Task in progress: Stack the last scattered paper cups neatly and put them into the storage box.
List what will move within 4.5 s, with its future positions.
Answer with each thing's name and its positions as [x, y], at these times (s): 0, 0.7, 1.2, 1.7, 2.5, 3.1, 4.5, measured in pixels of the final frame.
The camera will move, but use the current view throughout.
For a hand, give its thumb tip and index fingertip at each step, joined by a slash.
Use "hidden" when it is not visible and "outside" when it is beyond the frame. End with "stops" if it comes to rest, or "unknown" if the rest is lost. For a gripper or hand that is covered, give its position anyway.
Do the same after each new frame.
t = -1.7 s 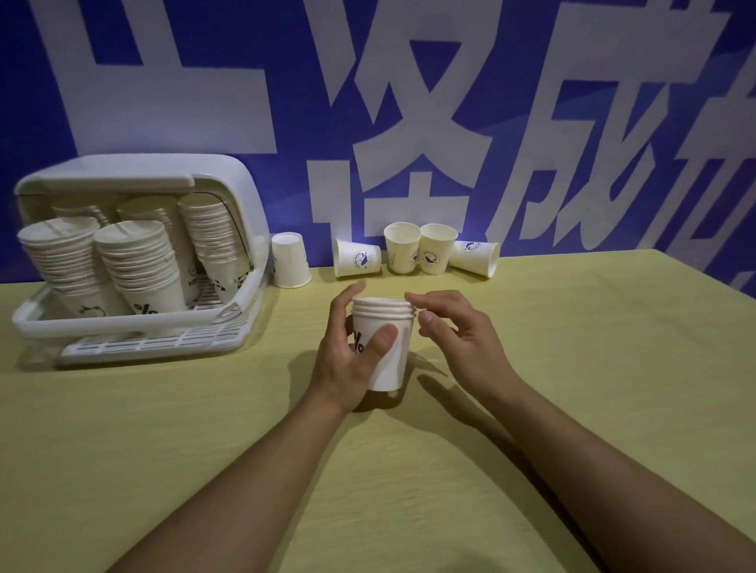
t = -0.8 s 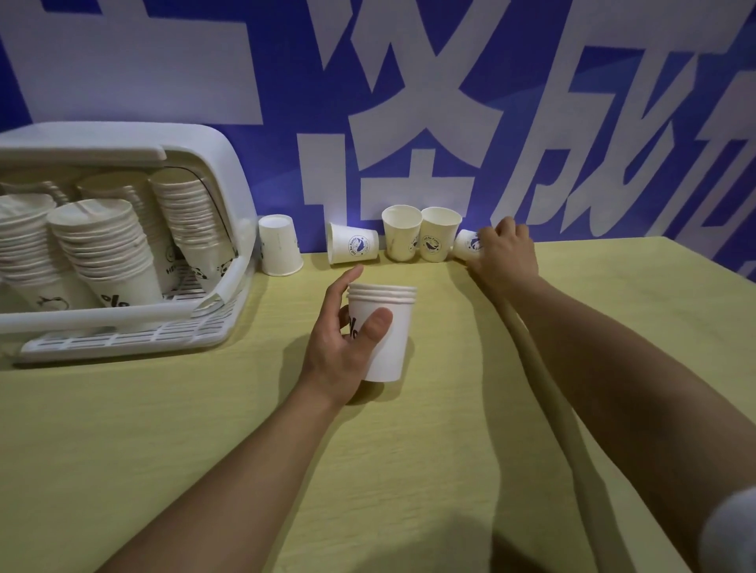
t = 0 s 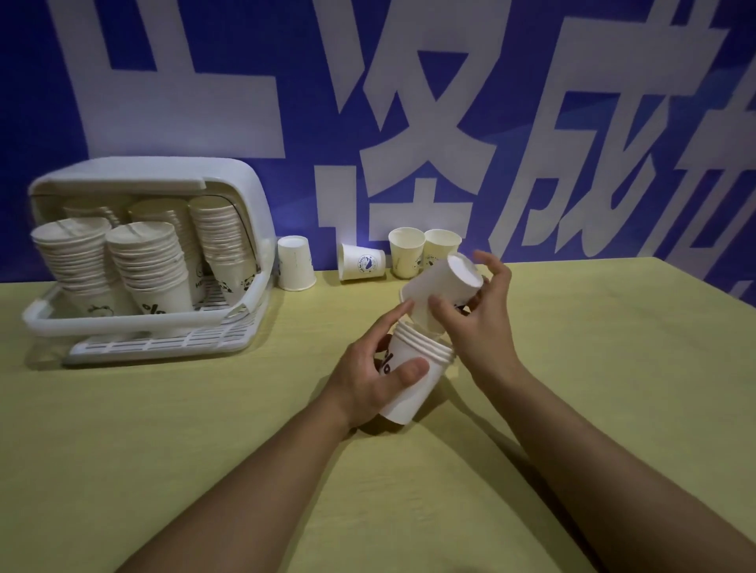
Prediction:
stack of white paper cups: [411, 373] [411, 368] [399, 353] [379, 338] [396, 348] [412, 366] [363, 322]
white paper cup with blue logo: [441, 289] [422, 287] [407, 297] hidden hidden hidden hidden
white paper cup with blue logo: [361, 262] [361, 262] [361, 262] [415, 302] [418, 299] [441, 276] hidden
left hand: [429, 363]/[413, 298] [429, 357]/[398, 288] [417, 344]/[379, 286] [388, 319]/[361, 285] [403, 331]/[382, 285] [427, 352]/[398, 286] [380, 310]/[335, 277]
right hand: [428, 298]/[470, 252] [438, 293]/[457, 267] [430, 305]/[433, 275] [409, 320]/[411, 269] [413, 323]/[419, 283] [431, 281]/[464, 233] [435, 264]/[453, 240]

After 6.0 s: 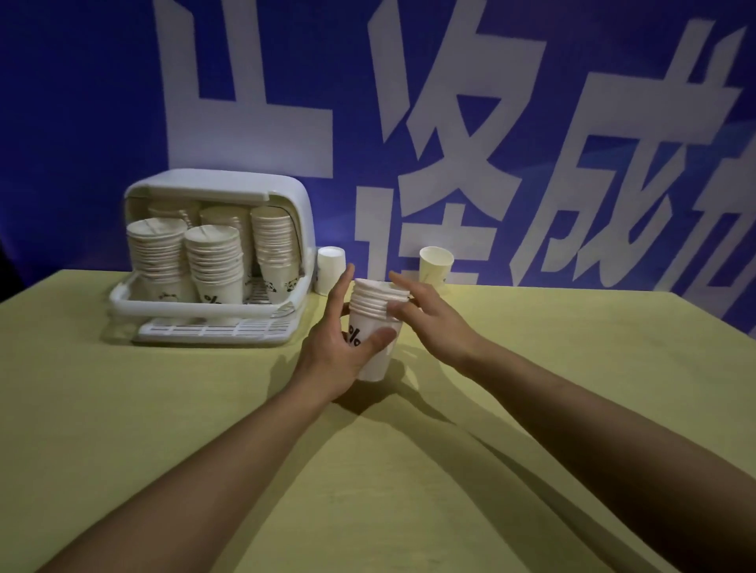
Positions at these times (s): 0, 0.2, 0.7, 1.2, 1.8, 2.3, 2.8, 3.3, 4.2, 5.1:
stack of white paper cups: [376, 333] [331, 345] [304, 335] [299, 334] [321, 352] [314, 346] [317, 343] [324, 339] [331, 348] [276, 251]
white paper cup with percent sign: [331, 269] [331, 269] [328, 270] [332, 270] [317, 272] [316, 289] hidden hidden hidden hidden
white paper cup with blue logo: [435, 267] [435, 267] [435, 267] [435, 267] [435, 267] [435, 267] [435, 267] [433, 268] [349, 276] hidden
left hand: [399, 324]/[352, 261] [353, 336]/[314, 284] [321, 324]/[287, 281] [313, 322]/[286, 279] [337, 338]/[293, 278] [330, 333]/[284, 278] [331, 329]/[296, 290] [334, 332]/[304, 285] [352, 347]/[310, 281] [236, 291]/[220, 256]
right hand: [388, 293]/[389, 269] [357, 279]/[349, 271] [335, 284]/[338, 255] [336, 275]/[343, 262] [338, 278]/[341, 278] [343, 278]/[334, 265] [415, 274]/[439, 259] [420, 269]/[447, 253] [348, 275]/[357, 246] [261, 260]/[305, 204]

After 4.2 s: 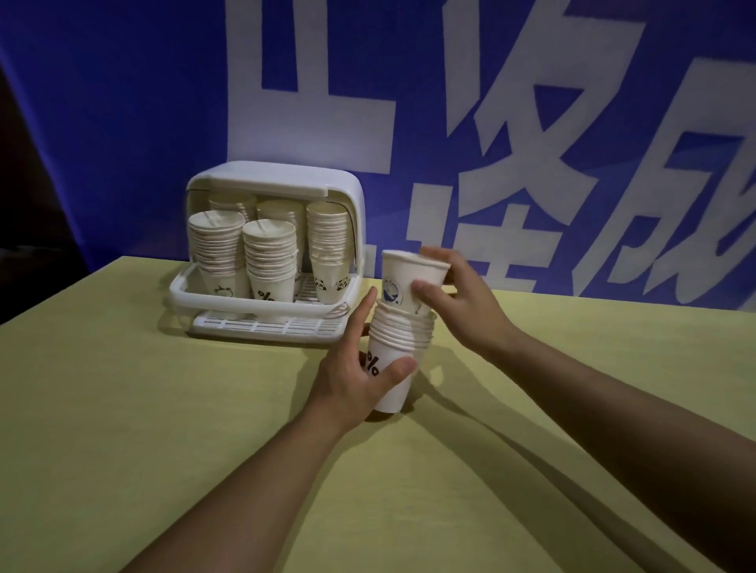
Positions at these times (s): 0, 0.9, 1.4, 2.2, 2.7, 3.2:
stack of white paper cups: [396, 359] [338, 251] [312, 268] [315, 274] stops
clear storage box lid with white handle: [267, 184] [267, 184] [267, 184] [267, 184] [274, 183] [262, 208]
left hand: [417, 360]/[372, 284] [294, 290]/[280, 254] [260, 292]/[248, 258] [253, 290]/[246, 255] [198, 215]/[199, 164] [176, 251]/[181, 192]
right hand: [412, 280]/[420, 248] [321, 259]/[367, 202] [297, 278]/[327, 230] [305, 278]/[337, 239] [322, 226]/[336, 183] [322, 270]/[325, 215]

